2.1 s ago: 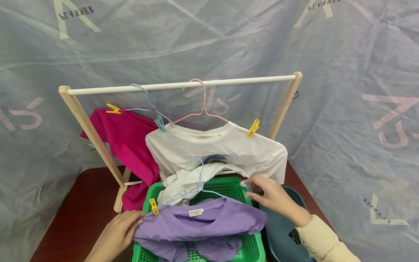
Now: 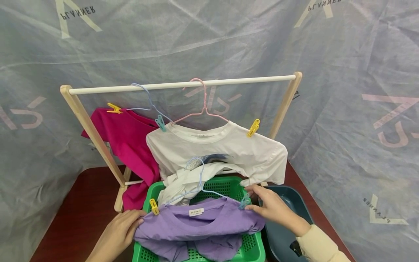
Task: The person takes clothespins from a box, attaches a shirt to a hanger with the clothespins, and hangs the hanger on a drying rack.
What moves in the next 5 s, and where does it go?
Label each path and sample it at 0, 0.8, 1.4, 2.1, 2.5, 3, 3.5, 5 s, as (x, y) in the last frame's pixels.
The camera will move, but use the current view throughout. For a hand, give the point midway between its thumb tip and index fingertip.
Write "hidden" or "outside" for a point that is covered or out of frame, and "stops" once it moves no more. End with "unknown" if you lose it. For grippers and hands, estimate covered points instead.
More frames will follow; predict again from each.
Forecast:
purple T-shirt: (198, 228) (199, 226) (204, 218) (221, 199) (240, 187) (255, 178) (255, 178) (252, 180)
light blue hanger: (201, 188) (203, 187) (205, 172) (223, 135) (243, 108) (261, 89) (259, 93) (254, 99)
teal clothespin: (245, 201) (247, 199) (257, 182) (287, 147) (314, 125) (331, 108) (320, 108) (314, 113)
yellow clothespin: (155, 207) (154, 206) (153, 196) (164, 163) (181, 135) (202, 113) (208, 115) (206, 116)
left hand: (144, 219) (145, 217) (147, 199) (158, 168) (174, 145) (194, 125) stops
right hand: (246, 201) (253, 208) (264, 191) (297, 155) (324, 133) (342, 117) (331, 116) (327, 121)

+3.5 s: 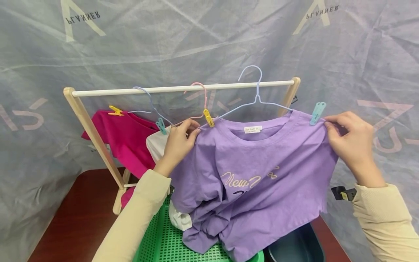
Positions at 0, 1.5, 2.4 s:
purple T-shirt: (254, 180) (251, 183) (248, 188)
light blue hanger: (258, 98) (254, 102) (253, 110)
teal clothespin: (318, 113) (312, 117) (306, 129)
yellow clothespin: (209, 118) (206, 119) (207, 127)
left hand: (199, 128) (197, 129) (190, 145)
right hand: (329, 121) (324, 125) (319, 144)

